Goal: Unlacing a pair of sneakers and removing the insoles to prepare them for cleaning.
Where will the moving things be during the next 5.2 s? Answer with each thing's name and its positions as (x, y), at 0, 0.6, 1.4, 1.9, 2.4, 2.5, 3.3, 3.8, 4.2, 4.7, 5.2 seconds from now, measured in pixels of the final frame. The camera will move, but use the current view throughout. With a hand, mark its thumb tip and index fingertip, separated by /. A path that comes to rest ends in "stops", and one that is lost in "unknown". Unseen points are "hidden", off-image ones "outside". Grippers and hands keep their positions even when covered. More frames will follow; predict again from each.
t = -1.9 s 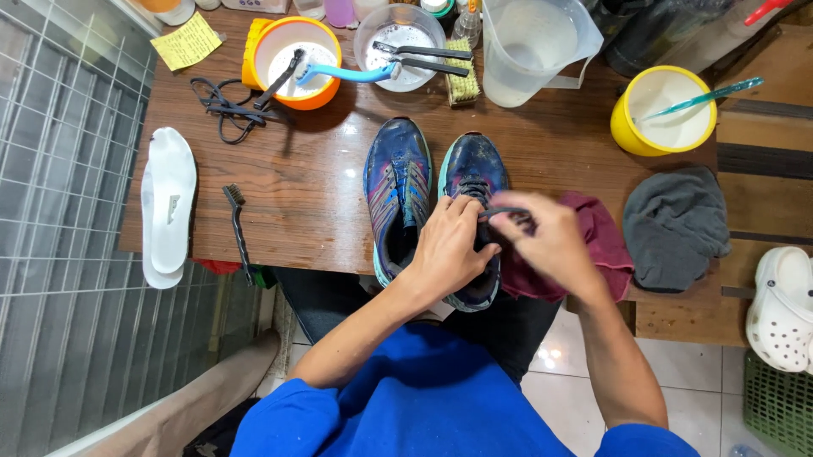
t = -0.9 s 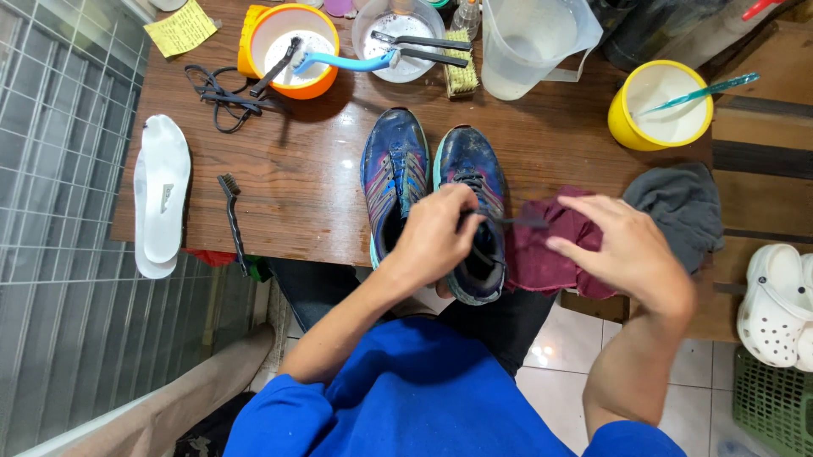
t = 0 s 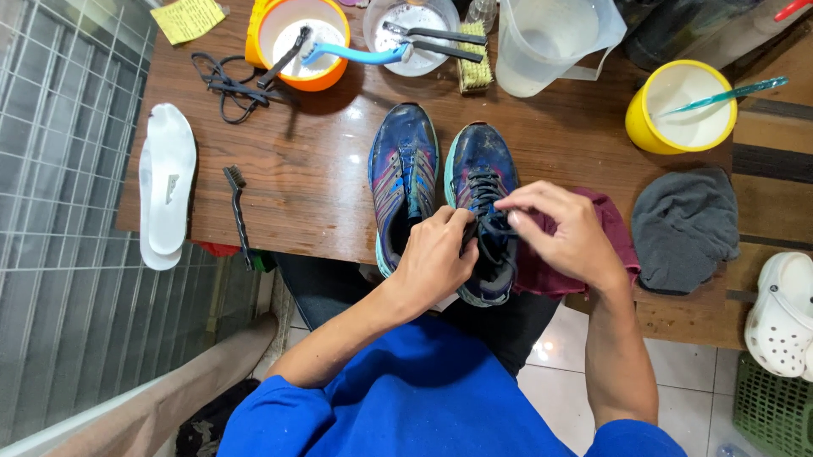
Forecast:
blue sneaker with mint sole: (483, 213) (484, 213) (482, 214) (484, 217) (485, 217) (486, 218) (492, 221) (501, 224) (495, 220) (723, 306) outside
dark shoelace: (489, 203) (485, 204) (500, 187) (504, 191) (506, 202) (528, 195) (524, 224) (527, 218) (526, 219) (728, 312) (812, 451)
left hand: (471, 242)/(471, 218) (465, 240)/(465, 224) (508, 247)/(509, 184) (511, 238)/(500, 202) (505, 238)/(498, 204) (506, 237)/(499, 203) (503, 243)/(497, 213) (503, 242)/(498, 206) (471, 219)/(489, 186) (621, 291)/(653, 305) (734, 412)/(759, 436)
right hand: (511, 214)/(496, 205) (528, 190)/(530, 185) (519, 205)/(508, 209) (514, 204)/(510, 192) (511, 213)/(508, 198) (561, 183)/(554, 172) (573, 202)/(569, 201) (541, 201)/(546, 204) (540, 223)/(557, 194) (718, 352)/(716, 337) outside

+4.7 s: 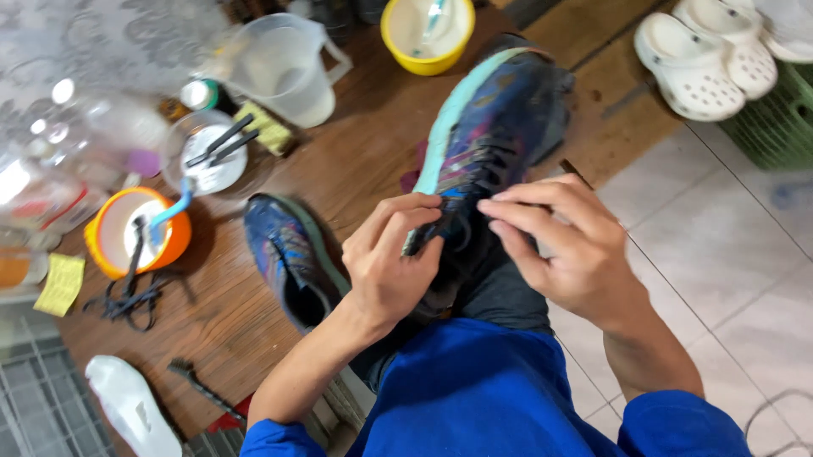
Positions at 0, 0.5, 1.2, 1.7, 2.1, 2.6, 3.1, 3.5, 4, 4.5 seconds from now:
blue sneaker with mint sole: (483, 171) (658, 192) outside outside outside outside outside outside (523, 198) (386, 248)
dark shoelace: (478, 178) (650, 206) outside outside outside outside outside outside (535, 203) (376, 231)
left hand: (421, 223)/(436, 218) (581, 228)/(600, 233) (790, 257)/(808, 270) outside outside outside outside outside (490, 249)/(488, 256) (375, 277)/(364, 280)
right hand: (495, 212)/(481, 204) (674, 203)/(672, 206) outside outside outside outside outside outside (562, 216)/(555, 195) (400, 224)/(394, 218)

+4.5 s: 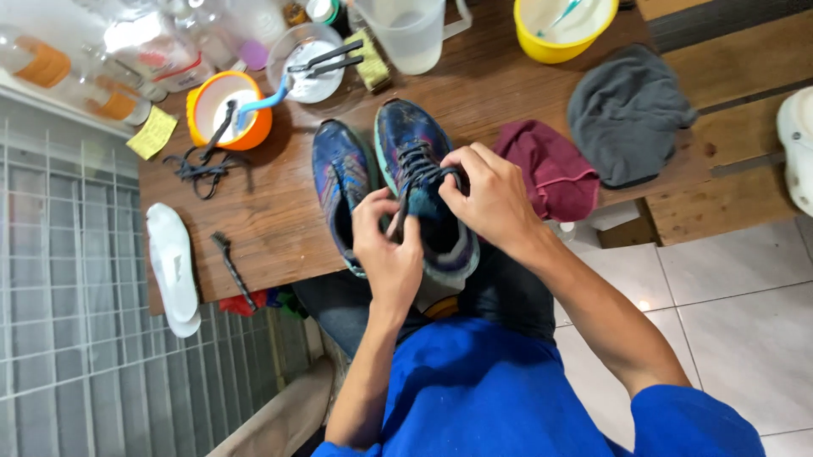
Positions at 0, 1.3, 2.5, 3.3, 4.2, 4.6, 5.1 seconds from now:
blue sneaker with mint sole: (427, 190) (424, 186) (419, 190) (410, 188) (409, 187) (407, 187) (416, 186)
dark shoelace: (424, 173) (419, 170) (412, 173) (410, 161) (417, 156) stops
left hand: (406, 212)/(396, 209) (403, 193)/(405, 180) (399, 180)/(401, 177) (396, 176)/(403, 157) (424, 185)/(412, 160) (424, 186)/(411, 157) (408, 175)/(412, 162)
right hand: (448, 175)/(445, 167) (441, 165)/(434, 154) (426, 180)/(424, 167) (424, 149)/(417, 146) (422, 148)/(416, 139) (435, 134)/(429, 131) (449, 118)/(448, 112)

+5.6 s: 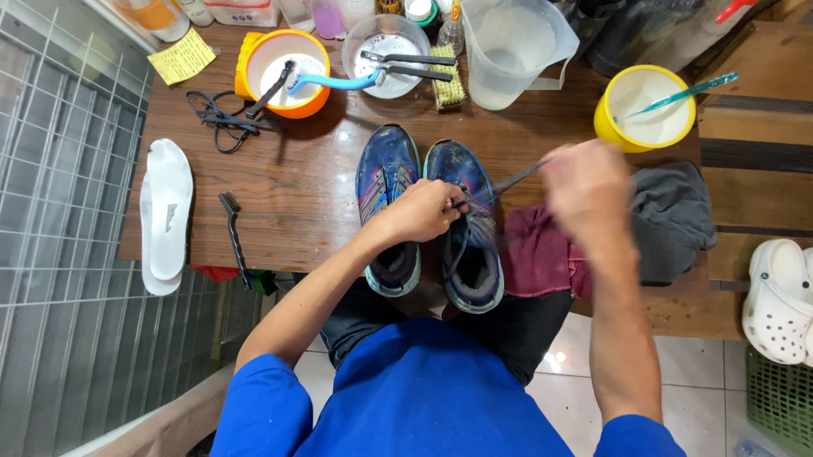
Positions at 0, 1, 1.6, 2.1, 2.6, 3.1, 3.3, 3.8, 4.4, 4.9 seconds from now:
dark shoelace: (483, 198) (477, 214) (484, 208) (486, 206) (478, 192) (473, 192) (471, 195) (481, 193) (460, 189) (469, 193)
left hand: (458, 213)/(459, 209) (458, 207)/(449, 215) (476, 206)/(460, 213) (472, 186)/(460, 187) (470, 205)/(474, 174) (452, 195)/(453, 195) (463, 182)/(462, 181) (456, 207)/(458, 202) (469, 147)/(485, 142) (476, 205)/(462, 200)
right hand: (547, 160)/(553, 162) (478, 235)/(481, 210) (501, 229)/(501, 212) (510, 235)/(513, 219) (476, 202)/(478, 203) (457, 207)/(469, 198) (460, 224)/(468, 202) (487, 182)/(489, 177) (454, 212)/(454, 195) (473, 183)/(470, 179)

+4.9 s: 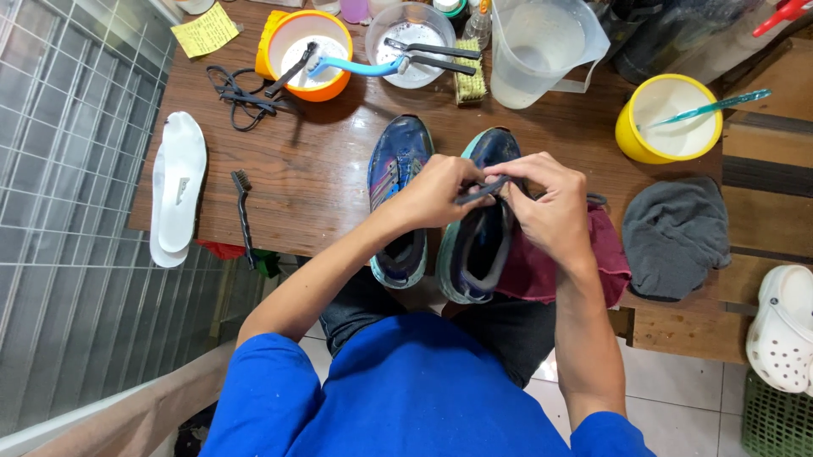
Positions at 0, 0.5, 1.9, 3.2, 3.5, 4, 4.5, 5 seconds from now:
blue sneaker with mint sole: (479, 216) (476, 213) (477, 211) (476, 213) (479, 211) (476, 211) (476, 209) (475, 196)
dark shoelace: (485, 189) (474, 181) (485, 188) (477, 190) (494, 185) (494, 185) (496, 173) (480, 171)
left hand: (490, 202)/(477, 197) (467, 192)/(456, 196) (463, 200)/(470, 189) (451, 211)/(464, 185) (450, 210)/(466, 183) (448, 207)/(465, 181) (448, 207)/(464, 180) (451, 200)/(468, 173)
right hand: (490, 180)/(488, 175) (462, 208)/(472, 183) (491, 195)/(493, 196) (486, 187)/(470, 175) (549, 134)/(540, 122) (551, 123)/(532, 111) (573, 105)/(560, 82) (484, 155)/(483, 150)

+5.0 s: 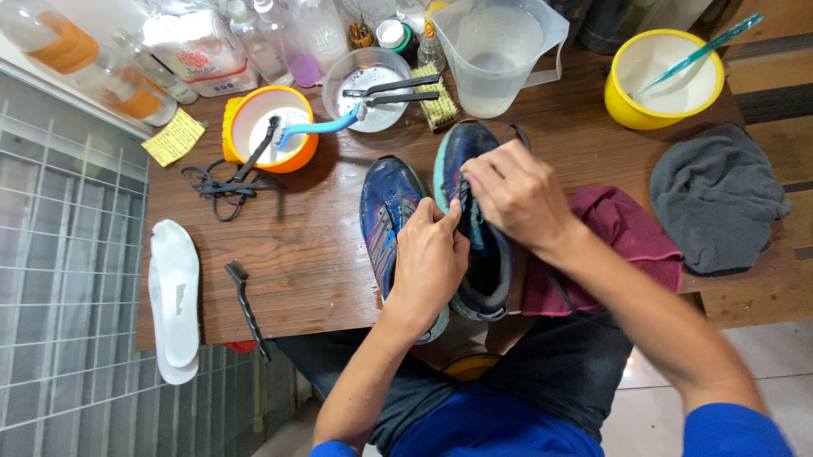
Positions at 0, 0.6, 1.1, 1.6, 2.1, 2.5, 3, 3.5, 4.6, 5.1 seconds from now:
blue sneaker with mint sole: (474, 221) (471, 228) (474, 226) (476, 230) (479, 230) (483, 230) (484, 231) (483, 228) (482, 234) (482, 238)
dark shoelace: (470, 194) (471, 196) (482, 199) (484, 202) (483, 206) (491, 199) (485, 196) (485, 198) (494, 179) (505, 194)
left hand: (450, 233)/(459, 199) (451, 237)/(453, 216) (457, 213)/(471, 194) (470, 197)/(467, 197) (471, 198)/(468, 193) (497, 223)/(481, 191) (492, 206)/(488, 174) (495, 217)/(485, 199) (491, 228)/(479, 198) (492, 227)/(477, 197)
right hand: (469, 176)/(467, 171) (502, 132)/(488, 135) (492, 245)/(487, 251) (494, 219)/(501, 218) (485, 205)/(479, 196) (491, 182)/(493, 194) (495, 200)/(492, 196) (494, 203)/(492, 197) (498, 181)/(510, 148) (497, 195)/(496, 191)

